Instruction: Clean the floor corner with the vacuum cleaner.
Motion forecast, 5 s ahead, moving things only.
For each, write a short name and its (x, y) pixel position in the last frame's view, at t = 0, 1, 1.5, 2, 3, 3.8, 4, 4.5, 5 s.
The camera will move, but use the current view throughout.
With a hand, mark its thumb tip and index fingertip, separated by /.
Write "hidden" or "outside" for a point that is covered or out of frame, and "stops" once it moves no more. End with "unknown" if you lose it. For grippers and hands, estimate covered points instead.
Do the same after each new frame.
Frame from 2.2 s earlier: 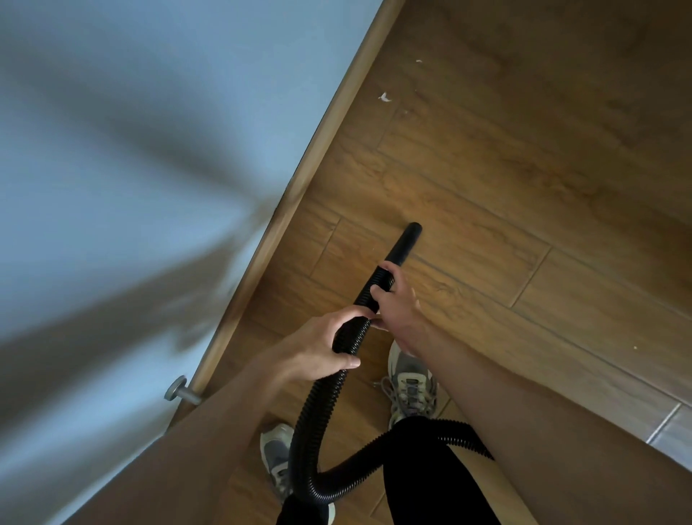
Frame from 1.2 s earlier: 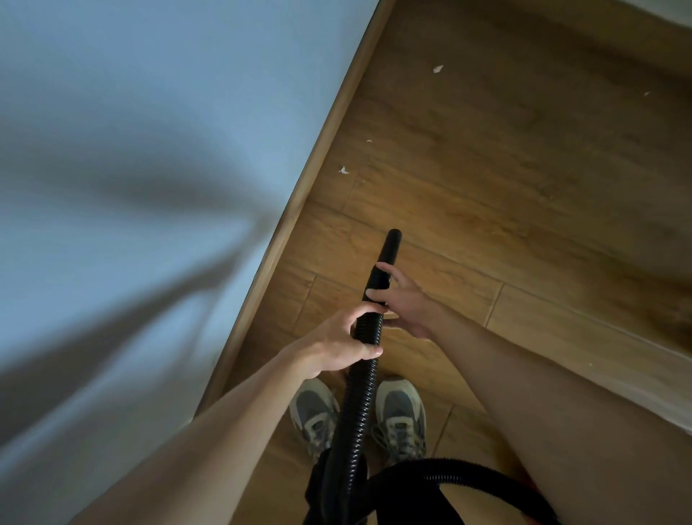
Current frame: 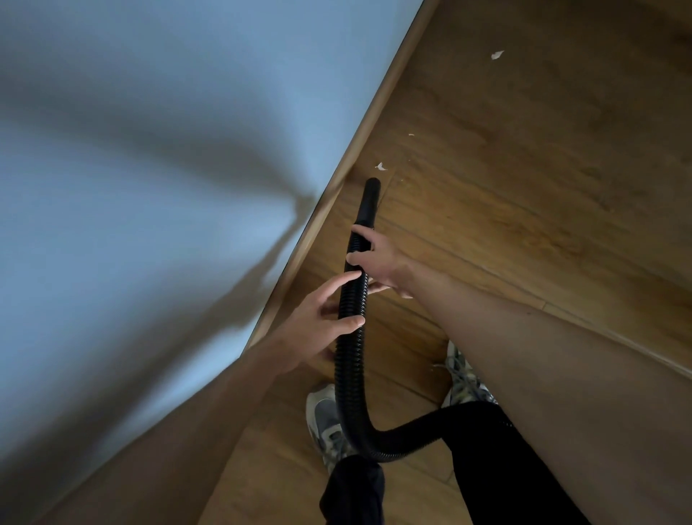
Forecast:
black ribbed vacuum hose: (351, 314) (364, 318) (375, 303) (400, 271) (372, 279) (473, 209) (475, 203) (461, 197) (505, 189)
left hand: (362, 320)/(365, 272) (377, 324)/(376, 276) (392, 306)/(390, 259) (417, 250)/(405, 206) (387, 281)/(385, 236) (492, 191)/(489, 150) (497, 180)/(493, 140) (475, 175)/(468, 138) (528, 162)/(524, 129)
right hand: (350, 259)/(350, 226) (366, 263)/(372, 232) (379, 248)/(382, 217) (398, 199)/(392, 169) (375, 223)/(370, 191) (485, 139)/(480, 111) (485, 130)/(480, 103) (464, 124)/(451, 96) (520, 119)/(512, 95)

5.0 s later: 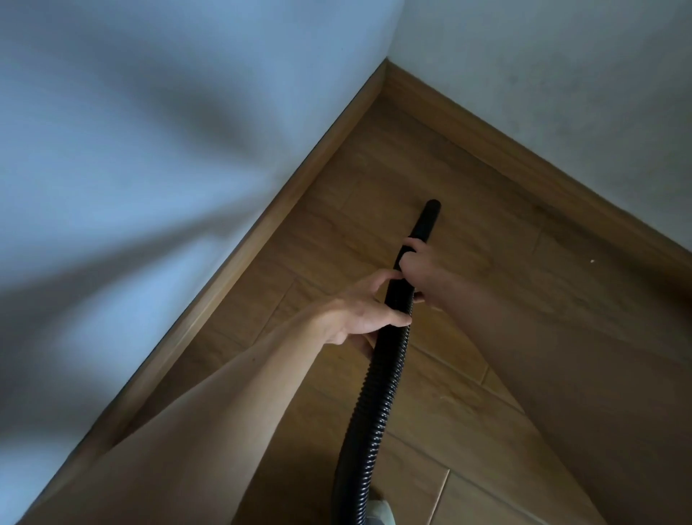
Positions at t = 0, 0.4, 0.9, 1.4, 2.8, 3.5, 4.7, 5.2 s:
black ribbed vacuum hose: (393, 340) (339, 320) (335, 415) (219, 499) outside outside outside outside
left hand: (409, 320)/(408, 280) (347, 298)/(340, 256) (350, 399)/(348, 332) (226, 487)/(222, 395) outside outside outside outside
right hand: (407, 265)/(402, 238) (333, 239)/(320, 212) (354, 313)/(346, 283) (241, 356)/(229, 319) outside outside outside outside

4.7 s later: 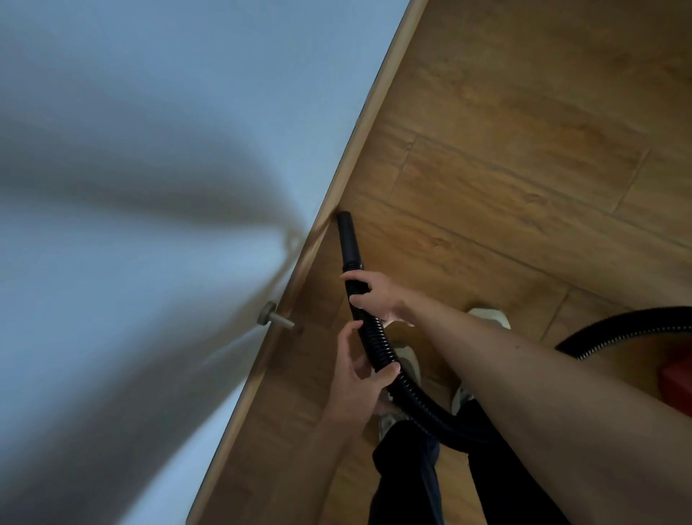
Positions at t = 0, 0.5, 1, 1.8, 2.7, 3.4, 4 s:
black ribbed vacuum hose: (379, 352) (413, 386) (563, 474) outside outside outside outside
left hand: (400, 371)/(373, 323) (418, 367)/(408, 310) (609, 373)/(656, 310) outside outside outside outside
right hand: (353, 298)/(338, 276) (386, 288)/(390, 244) (612, 271)/(651, 214) outside outside outside outside

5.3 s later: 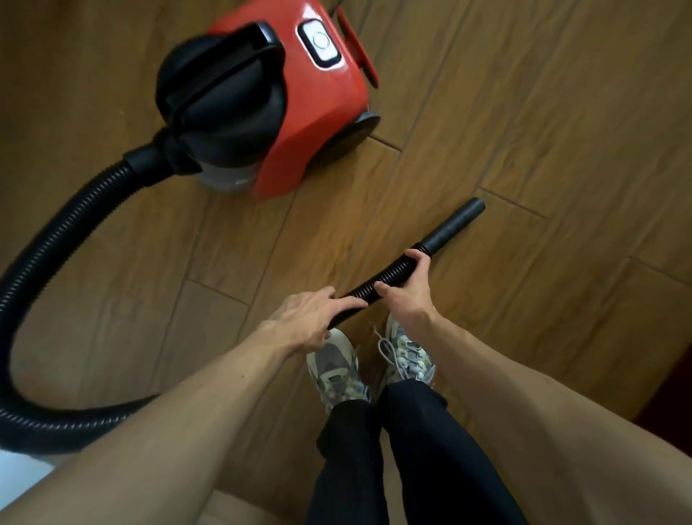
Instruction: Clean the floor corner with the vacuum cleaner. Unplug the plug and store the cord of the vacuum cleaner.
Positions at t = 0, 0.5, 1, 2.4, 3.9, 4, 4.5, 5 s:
black ribbed vacuum hose: (43, 429) (85, 426) (80, 405) hidden hidden hidden hidden hidden
right hand: (376, 286)/(402, 253) (378, 288)/(398, 260) (391, 295)/(414, 266) unknown

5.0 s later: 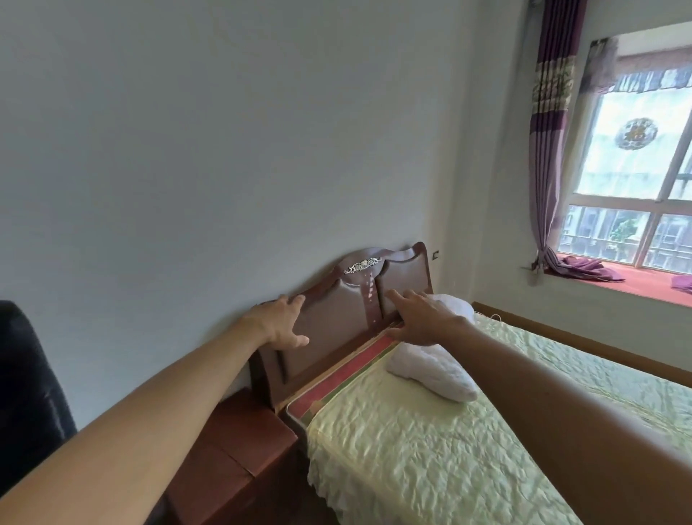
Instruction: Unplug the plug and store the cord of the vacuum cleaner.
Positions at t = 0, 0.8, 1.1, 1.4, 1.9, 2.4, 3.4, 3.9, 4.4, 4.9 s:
black power cord with plug: (232, 457) (232, 457) (232, 457) (232, 457) (232, 457) (232, 457) (201, 435) (202, 431) (205, 439) (180, 396)
left hand: (310, 338)/(302, 291) (237, 315)/(225, 285) (199, 321)/(186, 294) (173, 340)/(160, 317) (165, 377)/(149, 362) (175, 415)/(162, 401) (198, 420)/(197, 412) (198, 418)/(196, 415) (199, 430)/(196, 422) (189, 390)/(186, 384)
right hand: (383, 332)/(384, 288) (307, 299)/(302, 274) (266, 303)/(260, 281) (237, 317)/(232, 300) (197, 347)/(192, 336) (190, 378)/(189, 370) (174, 382)/(180, 381) (175, 384)/(180, 384) (177, 386)/(183, 386) (158, 344)/(164, 342)

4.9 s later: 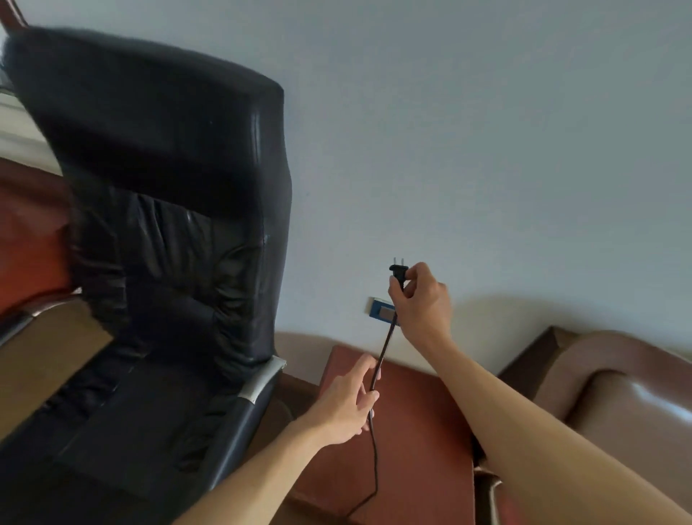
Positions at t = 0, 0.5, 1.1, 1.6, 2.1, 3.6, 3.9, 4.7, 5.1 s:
black power cord with plug: (382, 355) (328, 335) outside hidden hidden hidden outside outside outside
left hand: (379, 391)/(380, 380) (338, 412)/(339, 389) unknown
right hand: (395, 278)/(405, 283) (339, 189)/(362, 201) unknown

